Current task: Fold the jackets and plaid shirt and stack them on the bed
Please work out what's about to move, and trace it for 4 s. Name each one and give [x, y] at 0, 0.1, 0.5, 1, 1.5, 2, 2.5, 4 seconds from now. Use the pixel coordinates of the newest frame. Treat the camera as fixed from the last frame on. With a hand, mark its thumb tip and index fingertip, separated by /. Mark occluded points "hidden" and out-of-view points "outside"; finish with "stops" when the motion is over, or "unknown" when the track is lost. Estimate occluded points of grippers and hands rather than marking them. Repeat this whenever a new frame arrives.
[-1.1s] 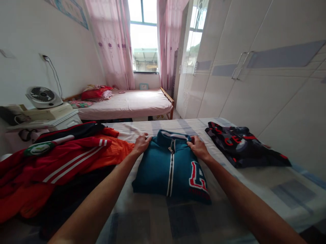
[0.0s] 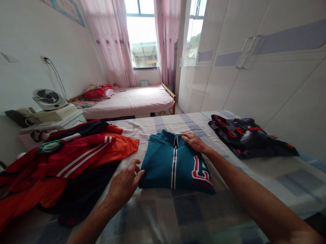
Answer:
teal zip jacket with letter A: [175, 163] [175, 163] [175, 163] [175, 163] [175, 163] [176, 158] hidden [251, 133]
left hand: [143, 170]/[142, 167] [150, 160]/[149, 153] [184, 170]/[183, 154] [181, 169]/[181, 155] [162, 173]/[178, 158] [169, 178]/[178, 167] [149, 158]/[152, 148] [153, 157]/[157, 159]
right hand: [183, 136]/[180, 134] [186, 134]/[184, 134] [187, 133]/[186, 133] [186, 140]/[185, 133] [208, 192]/[202, 190] [180, 169]/[180, 162] unknown

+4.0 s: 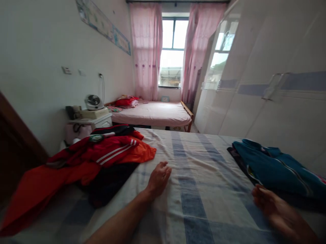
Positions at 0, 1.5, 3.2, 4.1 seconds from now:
red, navy and white track jacket: [99, 148] [108, 134] [173, 171] [171, 187]
left hand: [170, 168]/[173, 172] [138, 142]/[142, 146] [153, 86]/[159, 90] [141, 168]/[139, 158]

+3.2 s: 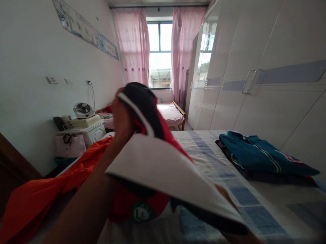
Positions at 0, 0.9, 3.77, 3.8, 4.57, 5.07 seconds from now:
red, navy and white track jacket: [155, 163] [164, 183] [167, 156] [167, 156] [171, 158] [172, 164]
left hand: [134, 93]/[142, 95] [135, 168]/[133, 160] unknown
right hand: [196, 189]/[188, 195] [205, 156]/[199, 146] [220, 158]/[219, 162] [218, 158]/[217, 163] unknown

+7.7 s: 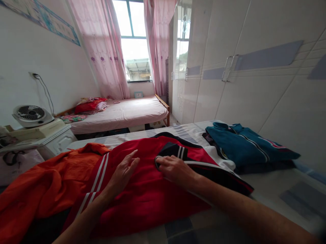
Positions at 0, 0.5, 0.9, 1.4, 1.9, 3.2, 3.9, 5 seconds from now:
left hand: [139, 160]/[139, 152] [163, 171]/[164, 155] [132, 181]/[135, 173] [102, 184]/[92, 167] [112, 182]/[117, 170] [103, 200]/[104, 187] [118, 174]/[121, 168] [122, 149]/[122, 149]
right hand: [163, 169]/[160, 169] [202, 187]/[193, 179] [228, 187]/[221, 183] [229, 188]/[221, 184] [225, 189]/[218, 185] [233, 186]/[227, 184] [201, 163]/[195, 161] [175, 135]/[173, 133]

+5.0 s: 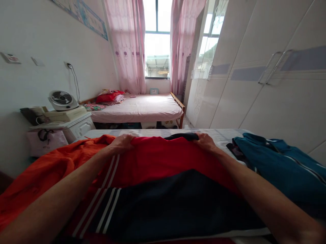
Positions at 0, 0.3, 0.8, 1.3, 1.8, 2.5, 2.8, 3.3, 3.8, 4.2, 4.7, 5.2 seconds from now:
red, navy and white track jacket: [166, 183] [172, 195] [173, 201] [172, 203] [177, 220] [180, 200] [183, 206] [174, 198] [176, 201] [171, 195] [169, 191] [181, 196]
left hand: [136, 148]/[136, 147] [123, 164]/[134, 161] [112, 181]/[130, 173] [137, 197]/[136, 176] [128, 168]/[131, 160] [162, 227]/[169, 193] outside [138, 172]/[137, 163] [134, 163]/[138, 152] [196, 184]/[198, 185] [206, 216]/[212, 212] [129, 189]/[132, 173]
right hand: [194, 140]/[191, 138] [209, 159]/[207, 155] [214, 173]/[204, 158] [166, 144]/[164, 144] [208, 193]/[189, 180] [236, 175]/[221, 165] [237, 170]/[231, 170] [222, 161]/[214, 154] [216, 158]/[210, 155] [209, 157]/[206, 157] [223, 159]/[214, 153] [196, 211]/[192, 205]

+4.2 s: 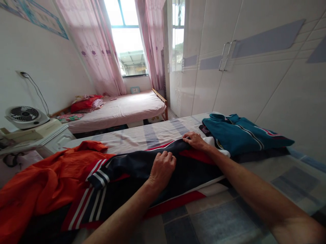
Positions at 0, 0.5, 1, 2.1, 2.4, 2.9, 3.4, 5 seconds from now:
red, navy and white track jacket: [155, 176] [154, 174] [163, 174] [161, 173] [161, 176] [161, 176] [161, 177] [176, 172]
left hand: [172, 161]/[173, 161] [174, 179]/[180, 175] [115, 179]/[117, 166] [126, 182]/[127, 169] [123, 177]/[124, 165] [117, 178]/[120, 168] [76, 185]/[76, 200] [148, 132]/[153, 131]
right hand: [183, 139]/[182, 140] [193, 138]/[187, 135] [172, 180]/[168, 176] [190, 138]/[190, 139] [181, 142]/[177, 134] [179, 157]/[176, 148] [179, 157]/[176, 150] [185, 146]/[174, 143]

